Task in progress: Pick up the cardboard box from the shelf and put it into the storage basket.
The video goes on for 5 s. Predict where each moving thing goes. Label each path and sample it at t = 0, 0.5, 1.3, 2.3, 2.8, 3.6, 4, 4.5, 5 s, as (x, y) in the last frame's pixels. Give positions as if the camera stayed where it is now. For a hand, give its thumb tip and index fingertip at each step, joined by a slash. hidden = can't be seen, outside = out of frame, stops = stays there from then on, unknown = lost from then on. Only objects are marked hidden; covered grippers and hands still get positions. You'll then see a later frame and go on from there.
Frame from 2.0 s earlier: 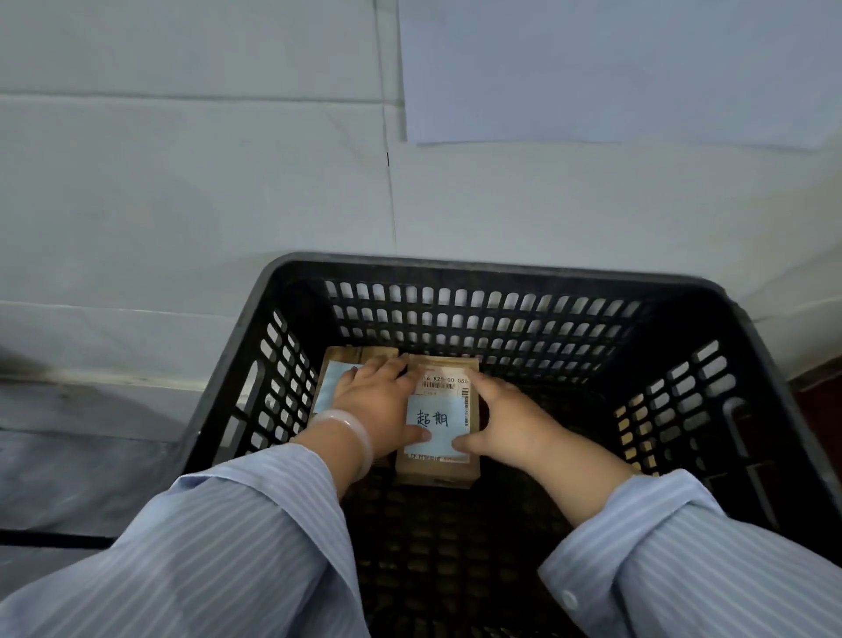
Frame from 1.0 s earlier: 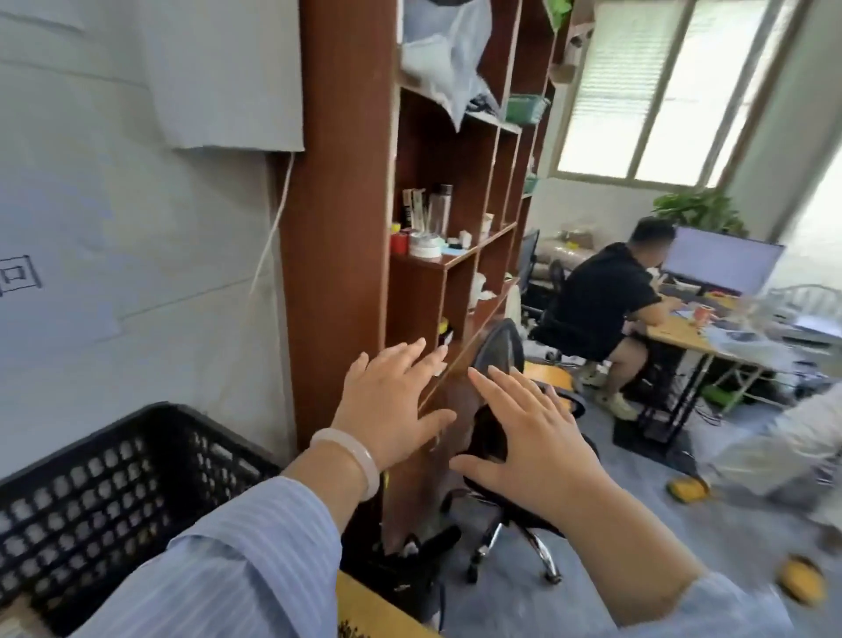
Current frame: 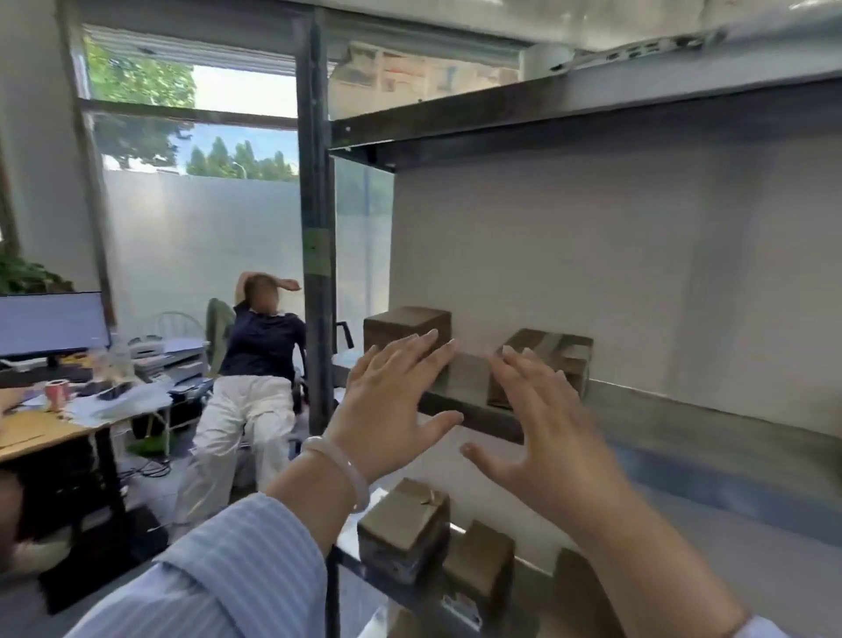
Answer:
left hand: (464, 408)/(456, 331) (663, 447)/(670, 353) outside outside outside outside outside outside outside
right hand: (460, 439)/(492, 339) (662, 475)/(719, 377) outside outside outside outside outside outside outside

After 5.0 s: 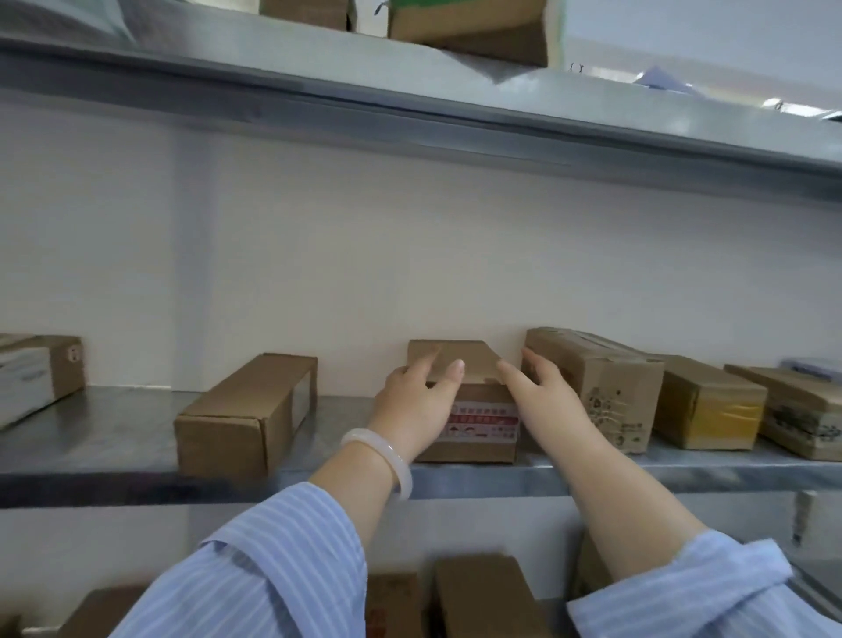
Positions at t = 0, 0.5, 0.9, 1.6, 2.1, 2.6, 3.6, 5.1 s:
cardboard box with red-and-white tape: (463, 401) (477, 373) (457, 337) (453, 346) (437, 347) (454, 349) (291, 287) hidden
left hand: (460, 360)/(439, 345) (465, 381)/(446, 333) (485, 377)/(421, 317) (409, 369)/(407, 328) (447, 385)/(395, 327) (421, 372)/(414, 334) (292, 380)/(221, 239) unknown
right hand: (498, 357)/(520, 344) (518, 374)/(522, 358) (468, 416)/(508, 343) (474, 393)/(505, 329) (485, 398)/(491, 335) (478, 401)/(512, 337) (318, 353)/(353, 267) unknown

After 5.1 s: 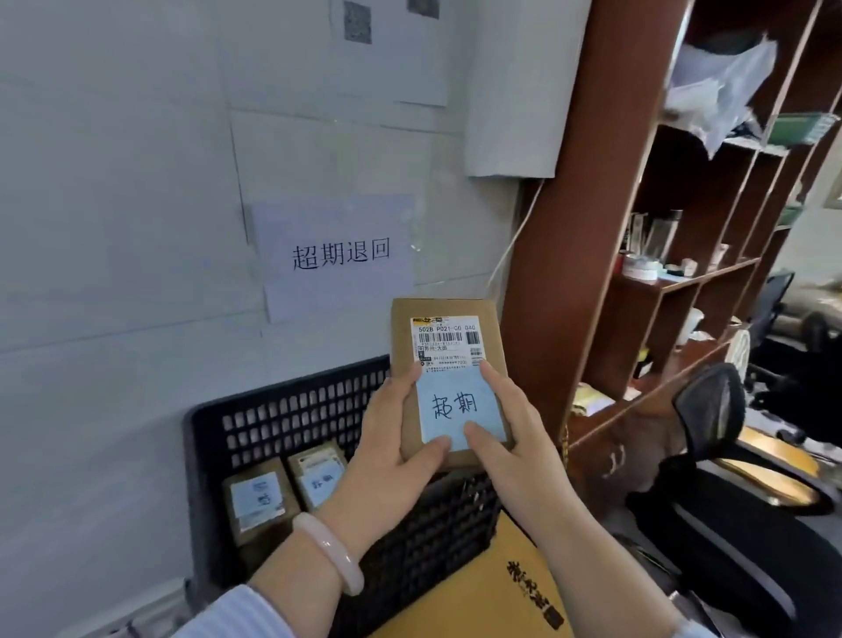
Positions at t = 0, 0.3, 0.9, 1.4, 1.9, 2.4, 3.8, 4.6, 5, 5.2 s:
cardboard box with red-and-white tape: (450, 381) (422, 373) (390, 416) (374, 449) (371, 459) (390, 435) hidden hidden hidden hidden
left hand: (442, 439)/(421, 368) (420, 413)/(399, 358) (393, 423)/(365, 400) (380, 462)/(352, 434) (375, 474)/(348, 443) (391, 429)/(369, 386) unknown
right hand: (468, 423)/(483, 363) (434, 399)/(437, 351) (400, 423)/(393, 392) (389, 463)/(377, 426) (383, 472)/(369, 431) (409, 432)/(402, 385) unknown

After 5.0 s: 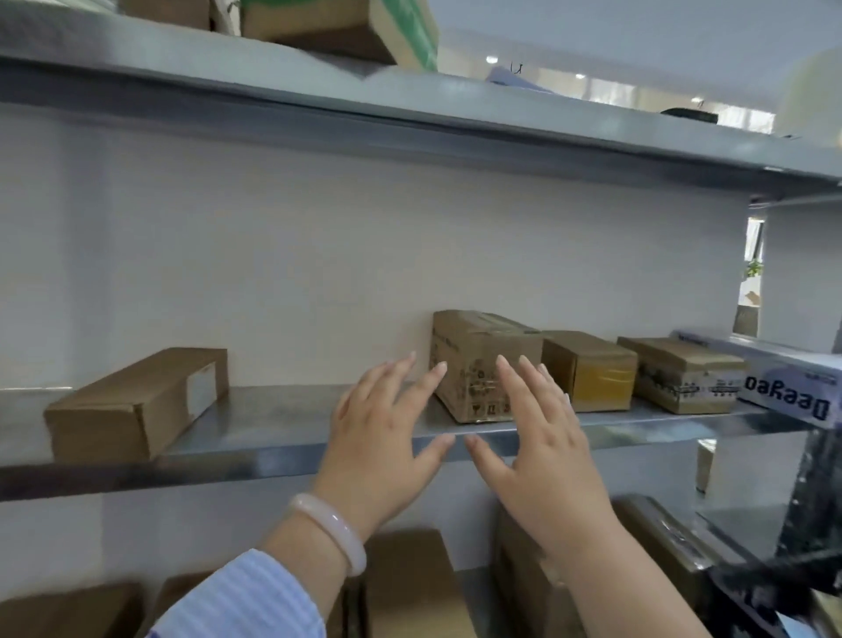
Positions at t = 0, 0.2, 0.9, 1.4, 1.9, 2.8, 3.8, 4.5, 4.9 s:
cardboard box with black cartoon print: (484, 364) (484, 364) (473, 352) (463, 321) (453, 313) (434, 310) (403, 362) (405, 370) (405, 370)
left hand: (453, 430)/(441, 351) (496, 377)/(474, 318) (467, 333)/(447, 325) (462, 324)/(419, 311) (421, 329)/(407, 305) (432, 336)/(397, 310) (394, 331)/(367, 318) (544, 345)/(523, 304) (606, 358)/(580, 329)
right hand: (466, 429)/(505, 348) (521, 376)/(551, 316) (496, 367)/(521, 309) (473, 358)/(462, 309) (480, 332)/(488, 302) (443, 355)/(459, 310) (441, 329)/(428, 335) (556, 336)/(561, 309) (626, 341)/(640, 324)

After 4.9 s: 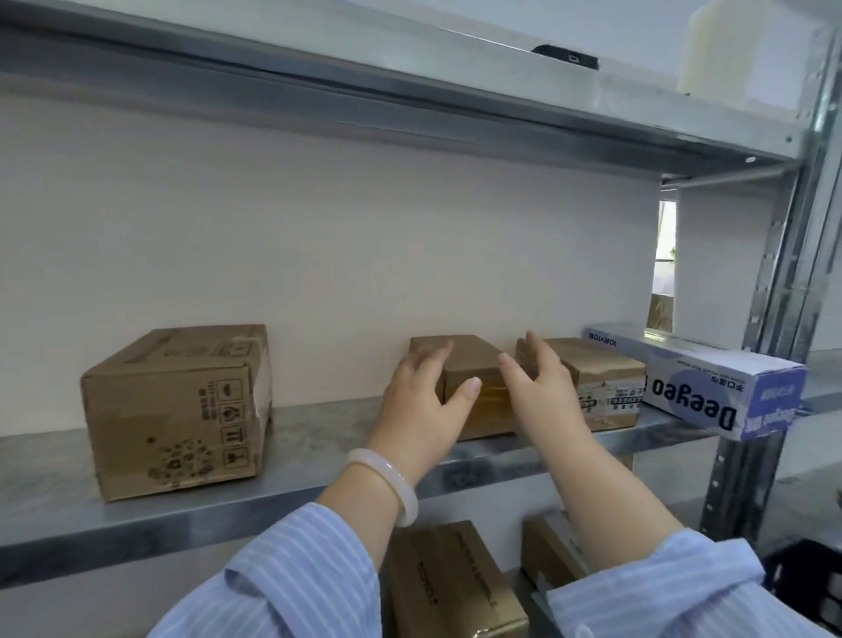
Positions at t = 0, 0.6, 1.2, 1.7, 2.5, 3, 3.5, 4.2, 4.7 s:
cardboard box with yellow tape: (467, 384) (460, 360) (431, 350) (423, 345) (446, 357) (424, 349) (91, 305) hidden hidden
left hand: (474, 377)/(450, 338) (452, 376)/(424, 349) (415, 364)/(374, 340) (421, 366)/(377, 322) (410, 379)/(406, 337) (391, 378)/(394, 328) (11, 394)/outside unknown
right hand: (502, 352)/(526, 328) (494, 373)/(498, 349) (478, 379)/(499, 333) (440, 397)/(453, 345) (479, 388)/(497, 334) (452, 387)/(475, 325) (152, 382)/(171, 258) unknown

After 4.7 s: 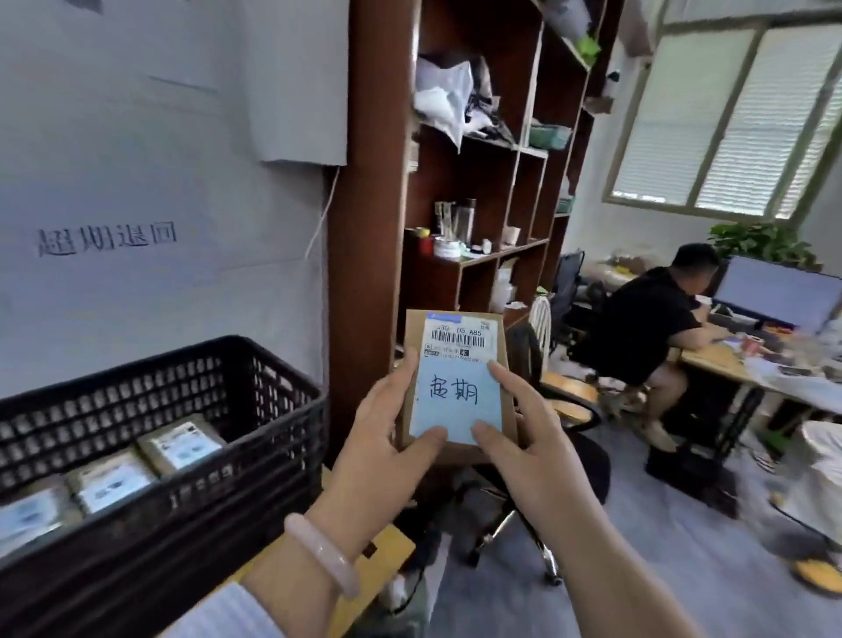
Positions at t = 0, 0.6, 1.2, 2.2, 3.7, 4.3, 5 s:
cardboard box with yellow tape: (455, 385) (202, 383) (158, 343) (185, 388) outside outside hidden
left hand: (436, 429)/(414, 346) (212, 432)/(169, 368) (173, 384)/(140, 340) (184, 411)/(156, 389) (46, 456)/(0, 431) (238, 394)/(227, 340) (713, 536)/(722, 435)
right hand: (473, 423)/(490, 363) (243, 415)/(245, 360) (200, 371)/(204, 336) (202, 401)/(197, 381) (70, 447)/(68, 403) (212, 431)/(243, 359) (678, 607)/(802, 532)

